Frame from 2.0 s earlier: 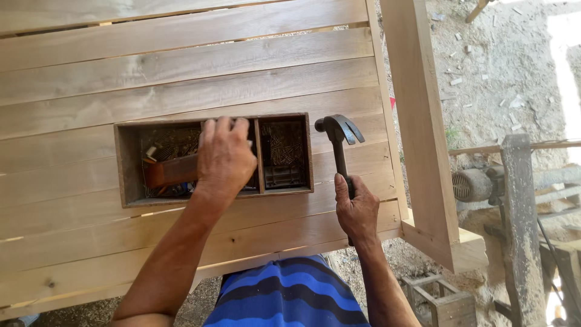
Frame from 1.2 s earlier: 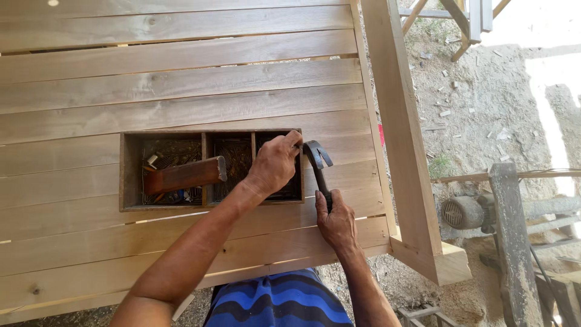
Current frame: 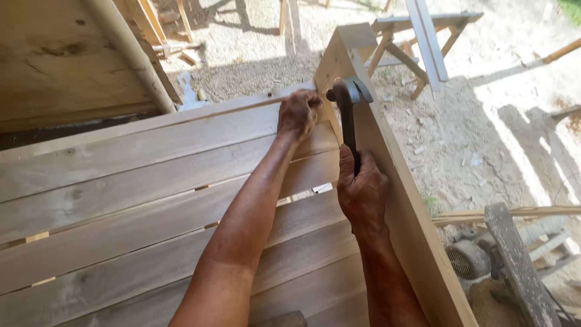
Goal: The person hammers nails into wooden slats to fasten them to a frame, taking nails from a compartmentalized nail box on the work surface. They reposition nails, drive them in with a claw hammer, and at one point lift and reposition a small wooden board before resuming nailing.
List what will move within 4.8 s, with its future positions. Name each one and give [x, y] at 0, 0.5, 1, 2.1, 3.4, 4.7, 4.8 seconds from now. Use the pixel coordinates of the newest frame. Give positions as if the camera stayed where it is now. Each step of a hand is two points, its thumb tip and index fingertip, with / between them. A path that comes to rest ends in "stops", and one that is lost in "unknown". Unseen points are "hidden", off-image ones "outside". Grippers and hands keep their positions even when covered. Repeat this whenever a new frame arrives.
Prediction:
black claw hammer: [348, 118] [352, 111] [349, 155] [329, 263] [366, 144] [357, 191] [354, 225]
left hand: [315, 105]/[320, 101] [315, 108]/[320, 106] [312, 109]/[318, 105] outside/[297, 326] [328, 131]/[326, 127] [322, 137]/[321, 131] [314, 143]/[315, 132]
right hand: [344, 149]/[349, 164] [345, 147]/[351, 161] [344, 183]/[350, 195] [325, 295]/[336, 293] [352, 181]/[362, 194] [349, 225]/[361, 233] [348, 261]/[358, 269]

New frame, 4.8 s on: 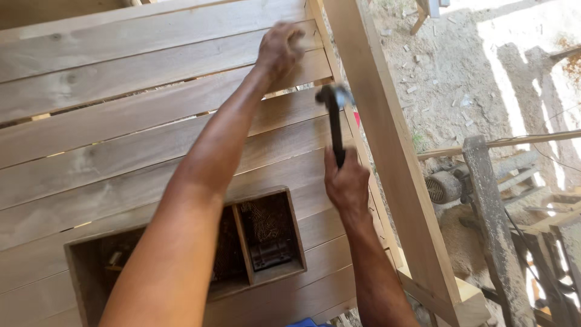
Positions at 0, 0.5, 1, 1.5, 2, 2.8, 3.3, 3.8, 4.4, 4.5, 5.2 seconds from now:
black claw hammer: [335, 120] [325, 169] [324, 163] [326, 165] [326, 167] [393, 223] [390, 208] [406, 209] [363, 204] [346, 200] [322, 192]
small metal nail: hidden hidden hidden hidden [270, 203] [325, 181] [352, 169] [354, 170] hidden hidden hidden
left hand: [302, 46]/[303, 34] [275, 198]/[262, 196] [269, 194]/[267, 197] [268, 196]/[272, 190] [269, 190]/[274, 185] [343, 163]/[344, 162] [350, 170]/[354, 169] [352, 171]/[355, 171] [306, 174]/[309, 173] [265, 175]/[262, 172] [249, 175]/[256, 168]
right hand: [328, 150]/[337, 160] [318, 195]/[329, 199] [317, 189]/[326, 194] [320, 190]/[328, 194] [319, 191]/[327, 196] [380, 254]/[387, 256] [386, 242]/[383, 248] [395, 249]/[390, 252] [362, 231]/[362, 240] [347, 227]/[349, 237] [323, 214]/[328, 225]

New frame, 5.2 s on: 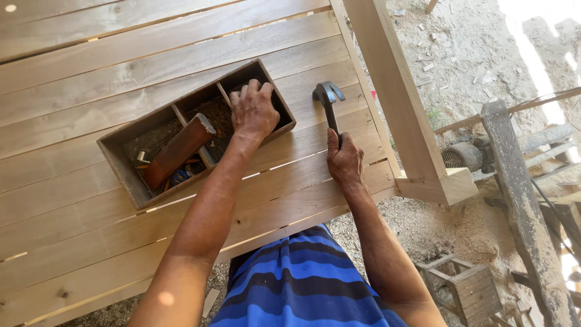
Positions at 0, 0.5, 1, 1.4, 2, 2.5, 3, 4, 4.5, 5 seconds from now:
black claw hammer: [329, 111] [330, 112] [331, 113] [362, 110] [377, 91] [379, 83] [391, 68] [326, 102] stops
small metal nail: hidden hidden hidden [326, 85] [351, 73] [351, 74] [351, 74] hidden hidden hidden
left hand: [263, 102]/[269, 97] [267, 106]/[265, 103] [263, 88]/[262, 76] [328, 85]/[328, 75] [352, 71]/[353, 71] [350, 74]/[352, 73] [352, 76]/[353, 75] [259, 93]/[258, 99] [262, 80]/[258, 79] [262, 85]/[262, 87]
right hand: [329, 130]/[335, 146] [331, 131]/[336, 149] [331, 133]/[337, 151] [362, 130]/[357, 151] [376, 111]/[373, 131] [371, 106]/[372, 123] [380, 101]/[378, 118] [325, 120]/[330, 139] [328, 120]/[333, 140] [329, 122]/[334, 143]

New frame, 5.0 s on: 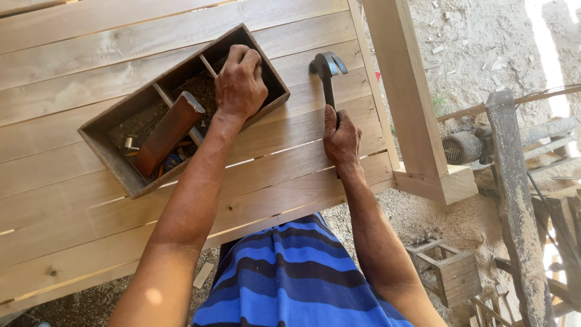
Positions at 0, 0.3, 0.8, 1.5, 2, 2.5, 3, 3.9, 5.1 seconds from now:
black claw hammer: [328, 87] [327, 87] [363, 1] outside outside [356, 46] [338, 80] [338, 78] outside
left hand: [258, 62]/[258, 65] [253, 50]/[249, 53] outside outside outside outside [236, 81]/[232, 80] [249, 79]/[256, 70] outside
right hand: [328, 107]/[332, 128] [328, 108]/[331, 129] [362, 25]/[356, 55] outside/[355, 8] outside/[353, 10] [354, 66]/[348, 95] [337, 97]/[338, 120] [337, 97]/[336, 119] [382, 12]/[378, 44]

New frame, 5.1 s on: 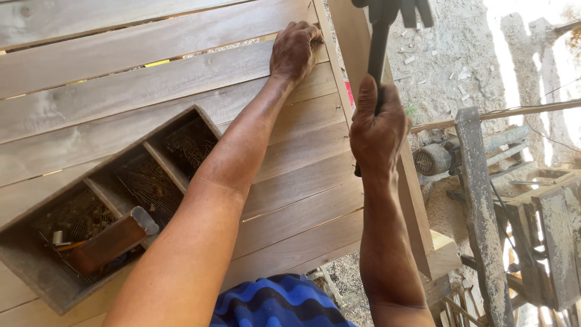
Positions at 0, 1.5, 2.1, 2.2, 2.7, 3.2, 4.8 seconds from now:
black claw hammer: [379, 47] [308, 129] [308, 129] [308, 130] [310, 130] [330, 132] [359, 100]
small metal nail: hidden hidden hidden hidden [205, 130] [307, 68] [330, 72]
left hand: [322, 42]/[321, 39] [218, 126]/[208, 124] [221, 130]/[213, 129] [210, 132]/[207, 128] [206, 124]/[203, 127] [308, 63]/[313, 58] [331, 75]/[331, 74]
right hand: [365, 84]/[361, 109] [306, 151]/[311, 167] [306, 150]/[311, 167] [306, 151]/[311, 167] [307, 152]/[312, 169] [328, 154]/[329, 168] [352, 127]/[351, 142]

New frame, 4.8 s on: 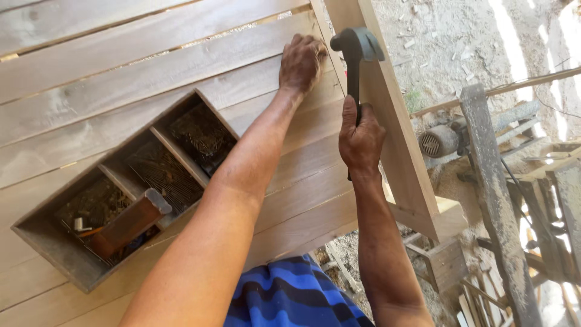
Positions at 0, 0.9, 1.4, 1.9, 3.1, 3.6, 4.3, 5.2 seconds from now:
black claw hammer: [353, 74] outside outside [290, 28] [303, 139] [301, 142] [408, 189] [384, 193]
reddish-brown flat bar with gray end: [128, 224] hidden hidden hidden [122, 222] [165, 214] [357, 205] [362, 218]
left hand: [326, 56]/[325, 54] outside unknown
right hand: [348, 101]/[349, 118] [286, 6]/[298, 38] [288, 8]/[298, 41] [290, 55]/[300, 71] [306, 164]/[316, 171] [297, 172]/[314, 172] [395, 218]/[392, 228] [389, 219]/[381, 227]

